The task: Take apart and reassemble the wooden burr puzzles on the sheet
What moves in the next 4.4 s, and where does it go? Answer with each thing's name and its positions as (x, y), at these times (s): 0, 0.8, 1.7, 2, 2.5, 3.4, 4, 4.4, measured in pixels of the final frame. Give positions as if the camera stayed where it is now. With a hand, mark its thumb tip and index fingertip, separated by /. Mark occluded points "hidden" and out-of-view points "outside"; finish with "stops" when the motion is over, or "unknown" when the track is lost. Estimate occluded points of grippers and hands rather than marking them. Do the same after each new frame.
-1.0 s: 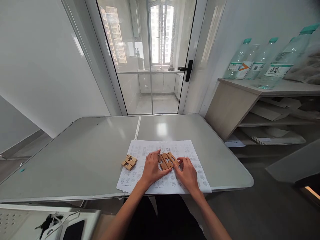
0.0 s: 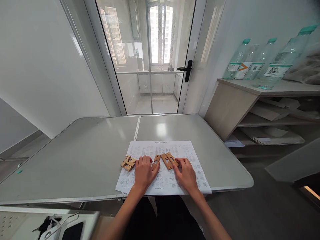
left hand: (158, 162)/(154, 163) (159, 162)/(158, 168) (167, 163)/(169, 166) (167, 163)/(169, 166) (167, 163)/(169, 166) (165, 163)/(166, 164) stops
right hand: (175, 164)/(174, 160) (177, 163)/(175, 163) (178, 162)/(177, 162) (178, 163)/(177, 163) (177, 165)/(176, 164) (175, 168)/(173, 166) (172, 170)/(169, 171) (173, 169)/(170, 170)

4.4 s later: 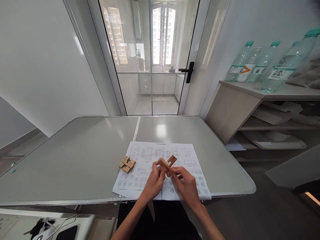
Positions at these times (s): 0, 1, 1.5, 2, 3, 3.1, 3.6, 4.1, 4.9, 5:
reddish-brown wooden burr puzzle: (167, 165) (168, 166) (161, 162) (162, 165) (162, 174) (162, 174) (160, 178) (160, 172) (160, 173) (160, 175)
left hand: (167, 167)/(165, 166) (167, 168)/(166, 167) (158, 162)/(157, 162) (159, 162)/(161, 166) (158, 164)/(160, 172) (158, 164)/(160, 173) (158, 165)/(163, 170) (160, 179)/(160, 161) (162, 175)/(164, 161) (164, 179)/(164, 161)
right hand: (173, 173)/(170, 174) (173, 173)/(170, 176) (169, 170)/(172, 167) (172, 167)/(174, 169) (172, 163)/(167, 165) (171, 164)/(168, 167) (167, 169)/(164, 171) (167, 166)/(164, 168) (164, 169)/(161, 169) (164, 170)/(161, 169)

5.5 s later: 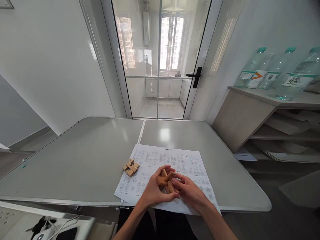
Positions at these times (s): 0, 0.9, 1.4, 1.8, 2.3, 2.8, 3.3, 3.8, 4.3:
reddish-brown wooden burr puzzle: (166, 181) (196, 151) (196, 150) (200, 152) (203, 154) stops
left hand: (177, 198)/(172, 167) (148, 185)/(149, 177) (146, 183)/(137, 189) (143, 182)/(132, 189) (142, 182)/(131, 188) (145, 178)/(131, 187) (142, 182)/(131, 187) stops
right hand: (171, 178)/(167, 177) (199, 153)/(203, 154) (198, 147)/(198, 147) (200, 153)/(204, 154) (195, 181)/(204, 188) (194, 180)/(206, 194) (198, 180)/(207, 194) (199, 183)/(208, 195) (199, 183)/(207, 194)

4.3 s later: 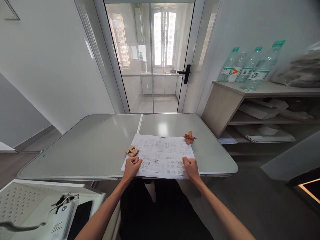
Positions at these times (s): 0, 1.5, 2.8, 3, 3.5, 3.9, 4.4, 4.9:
pale wooden burr puzzle: (133, 151) (133, 151) (133, 151) (133, 151) (133, 151) (133, 151) (142, 152) (168, 164)
left hand: (142, 159)/(132, 164) (141, 162)/(133, 165) (140, 161)/(133, 166) (139, 160)/(133, 166) (139, 157)/(136, 159) (138, 152)/(129, 144) (148, 155)/(140, 144) (173, 172)/(169, 155)
right hand: (184, 158)/(190, 165) (182, 159)/(189, 166) (181, 157)/(187, 166) (181, 157)/(187, 166) (180, 157)/(187, 166) (180, 157)/(187, 166) (180, 157)/(187, 166) (173, 161)/(175, 165)

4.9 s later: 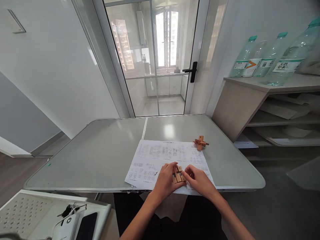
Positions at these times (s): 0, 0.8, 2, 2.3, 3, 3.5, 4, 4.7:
pale wooden burr puzzle: (178, 175) (172, 172) (169, 174) (168, 174) (168, 175) (168, 175) (168, 174) (166, 170)
left hand: (184, 185)/(179, 165) (172, 179)/(167, 161) (173, 184)/(170, 165) (172, 183)/(168, 165) (172, 186)/(170, 166) (172, 187)/(170, 166) (171, 183)/(167, 163) (171, 177)/(165, 162)
right hand: (183, 172)/(186, 177) (182, 178)/(182, 177) (176, 177)/(173, 178) (176, 178)/(172, 182) (177, 181)/(173, 182) (177, 181)/(173, 179) (179, 179)/(178, 174) (178, 168)/(179, 171)

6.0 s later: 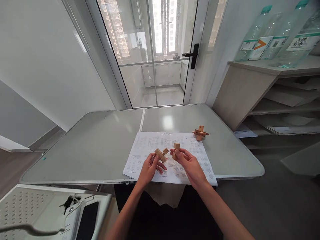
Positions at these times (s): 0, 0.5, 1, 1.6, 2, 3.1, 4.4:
pale wooden burr puzzle: (161, 155) (162, 160) (162, 161) (165, 165) stops
pale notched wooden puzzle piece: (176, 149) (175, 153) (172, 160) (167, 161) (168, 164) (168, 163) hidden
left hand: (160, 155)/(161, 157) (159, 156)/(162, 161) (158, 156)/(163, 159) (162, 159)/(167, 159) (163, 160)/(168, 160) (165, 159)/(169, 161) (173, 174)/(170, 156)
right hand: (176, 150)/(173, 151) (178, 151)/(177, 160) (177, 160)/(171, 156) (173, 166)/(166, 164) (172, 166)/(168, 167) (171, 166)/(166, 167) (170, 165)/(167, 161)

